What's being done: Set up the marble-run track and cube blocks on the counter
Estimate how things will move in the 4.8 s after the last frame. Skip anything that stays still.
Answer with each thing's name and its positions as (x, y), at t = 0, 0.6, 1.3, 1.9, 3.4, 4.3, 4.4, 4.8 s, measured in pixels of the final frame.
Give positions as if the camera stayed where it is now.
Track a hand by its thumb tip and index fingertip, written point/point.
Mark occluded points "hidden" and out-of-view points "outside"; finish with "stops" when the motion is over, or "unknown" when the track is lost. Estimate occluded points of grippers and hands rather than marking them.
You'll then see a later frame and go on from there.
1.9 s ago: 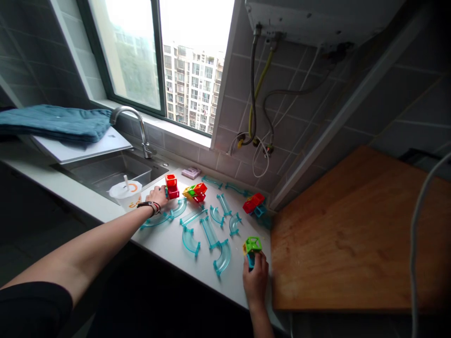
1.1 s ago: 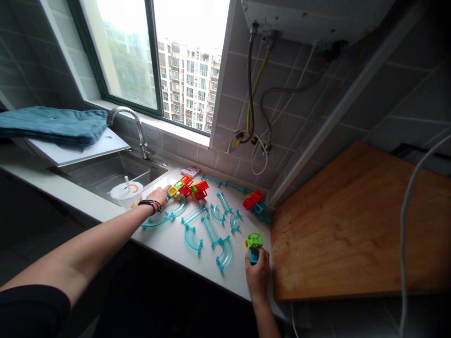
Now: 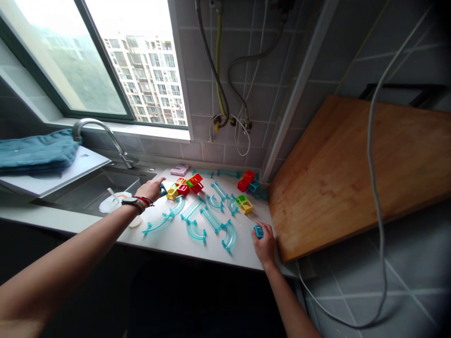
teal cube block: (163, 190) (178, 233) outside (187, 261) (208, 222) (209, 227) stops
teal cube block: (259, 231) (258, 233) (255, 230) (252, 212) (221, 222) (221, 226) stops
left hand: (168, 188)/(166, 182) (180, 230)/(183, 221) (168, 335)/(173, 314) (192, 260)/(196, 250) (209, 220)/(215, 216) (209, 222)/(216, 221) stops
right hand: (254, 228)/(256, 222) (257, 229)/(258, 222) (258, 231)/(257, 228) (253, 215)/(253, 215) (222, 220)/(221, 222) (222, 224)/(217, 225) stops

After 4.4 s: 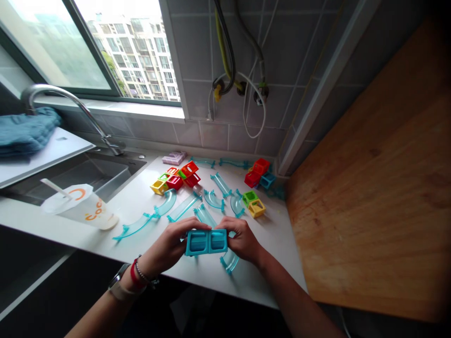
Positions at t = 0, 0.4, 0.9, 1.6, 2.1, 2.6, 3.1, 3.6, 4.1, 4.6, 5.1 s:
teal cube block: (197, 242) (197, 241) (197, 239) (198, 236) (189, 237) (145, 230) (137, 231) (138, 233) (142, 231) (147, 231) (154, 228)
teal cube block: (218, 240) (217, 241) (218, 238) (218, 233) (208, 230) (158, 219) (150, 218) (151, 220) (155, 219) (159, 219) (170, 221)
teal cube block: (267, 180) (267, 180) (267, 180) (267, 180) (267, 180) (267, 180) (264, 177) (263, 182) (270, 180) (230, 213) (231, 219)
left hand: (199, 234)/(209, 233) (200, 237)/(209, 232) (204, 238)/(209, 222) (206, 245)/(212, 224) (200, 244)/(195, 224) (164, 231)/(143, 222) (154, 231)/(138, 223) (156, 232)/(140, 223) (159, 232)/(141, 222) (163, 230)/(147, 218) (169, 233)/(158, 223)
right hand: (219, 236)/(211, 238) (220, 238)/(212, 240) (213, 238)/(215, 235) (215, 231)/(215, 226) (227, 219)/(215, 221) (251, 197)/(245, 203) (257, 177)/(262, 171) (261, 179)/(263, 173) (267, 174)/(269, 172) (225, 208)/(228, 211) (224, 215)/(225, 207)

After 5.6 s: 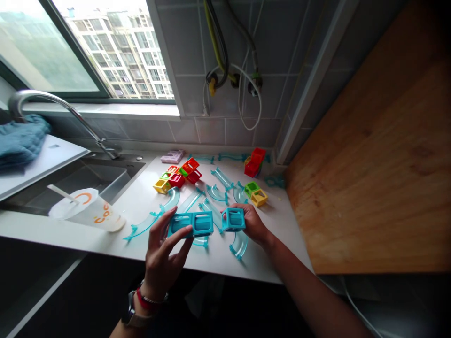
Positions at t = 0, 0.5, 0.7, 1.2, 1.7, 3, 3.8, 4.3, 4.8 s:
teal cube block: (182, 224) (191, 227) (190, 227) (195, 241) (205, 250) hidden outside outside (213, 183)
teal cube block: (202, 223) (211, 226) (210, 226) (208, 237) (210, 233) hidden (168, 318) outside (213, 166)
teal cube block: (234, 220) (230, 225) (229, 225) (227, 230) (216, 214) hidden (163, 282) outside (215, 144)
left hand: (190, 235)/(192, 229) (198, 239)/(202, 231) (202, 243)/(196, 224) (218, 247)/(219, 222) (212, 225)/(210, 213) unknown
right hand: (224, 219)/(223, 218) (219, 228)/(219, 222) (219, 228)/(217, 221) (223, 226)/(218, 225) (219, 231)/(217, 222) (234, 214)/(228, 229) (153, 310)/(157, 261) outside (209, 147)/(215, 128)

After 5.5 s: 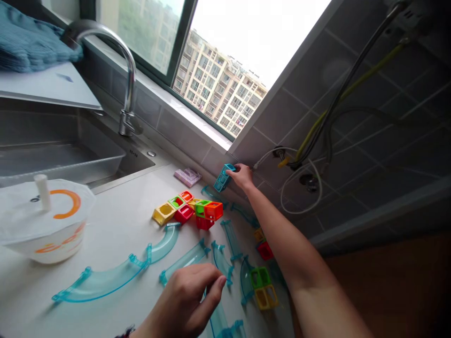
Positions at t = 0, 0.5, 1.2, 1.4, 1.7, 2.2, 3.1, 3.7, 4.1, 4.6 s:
teal cube block: (219, 185) (223, 188) (215, 197) (214, 194) (214, 191) (213, 190) (218, 194) stops
teal cube block: (223, 178) (226, 181) (218, 191) (218, 188) (219, 185) (218, 184) (223, 189) (226, 187) stops
teal cube block: (228, 171) (231, 175) (222, 184) (223, 181) (224, 178) (223, 178) (228, 183) (231, 181) stops
left hand: (223, 281)/(215, 300) (217, 281)/(210, 299) (215, 279)/(206, 297) (215, 277)/(209, 296) (212, 274)/(207, 292) (213, 277)/(207, 295) (218, 281)/(212, 301) (218, 280)/(210, 299) (217, 282)/(213, 296) (220, 318)/(213, 334)
right hand: (227, 171)/(232, 167) (228, 176)/(234, 171) (222, 187)/(225, 180) (223, 182)/(227, 177) (221, 185)/(229, 174) (218, 186)/(230, 176) (225, 193)/(228, 191) (221, 194)/(225, 196) (257, 205)/(259, 216) (295, 245)/(292, 248)

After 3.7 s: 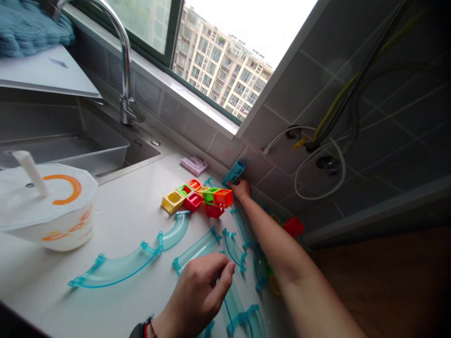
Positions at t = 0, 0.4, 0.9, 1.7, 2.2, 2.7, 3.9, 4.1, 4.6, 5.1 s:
red cube block: (278, 239) (278, 239) (278, 239) (281, 241) (313, 273) (277, 317) (310, 336) outside outside outside
orange cube block: (294, 227) (294, 227) (294, 227) (298, 230) (342, 264) (300, 282) (269, 269) (265, 267) (276, 293) (257, 270)
yellow, blue and green cube cluster: (273, 223) (273, 223) (273, 223) (279, 222) (308, 239) (262, 269) (245, 290) (240, 288) (240, 318) (219, 266)
left hand: (233, 267)/(225, 286) (232, 270)/(228, 283) (238, 306)/(231, 321) (270, 284)/(261, 291) (277, 258)/(268, 248) (272, 282)/(258, 254) (247, 290)/(252, 273) (242, 287)/(250, 271) (257, 329)/(256, 303) (213, 263)/(223, 251)
right hand: (229, 182)/(233, 184) (269, 191)/(271, 202) (311, 231)/(307, 235) (287, 226)/(285, 226) (316, 257)/(315, 251) (283, 295)/(274, 270) (307, 325)/(309, 324) outside/(315, 337) (275, 315)/(274, 270) (255, 288)/(253, 258)

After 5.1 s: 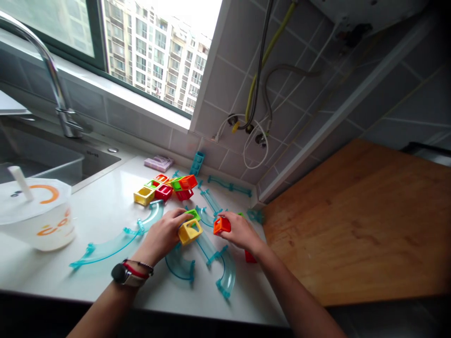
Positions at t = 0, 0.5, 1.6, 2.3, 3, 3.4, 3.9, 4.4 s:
yellow, green and orange cube row: (179, 183) (179, 183) hidden (207, 177) (205, 198) (231, 204) stops
red cube block: (185, 193) (185, 193) hidden (246, 203) (255, 223) (253, 225) (252, 227) (250, 229)
red cube block: (250, 255) (252, 251) (286, 247) (280, 221) (289, 243) (285, 245) (272, 251) (254, 262)
yellow, blue and green cube cluster: (189, 226) (187, 227) (212, 237) stops
left hand: (186, 228)/(193, 219) (175, 238)/(188, 213) unknown
right hand: (220, 235)/(216, 218) (243, 243)/(244, 231) (260, 243)/(255, 239) (251, 208)/(247, 203) (265, 227)/(257, 222) (263, 229)/(254, 223) (263, 229)/(251, 225) (261, 233)/(250, 224)

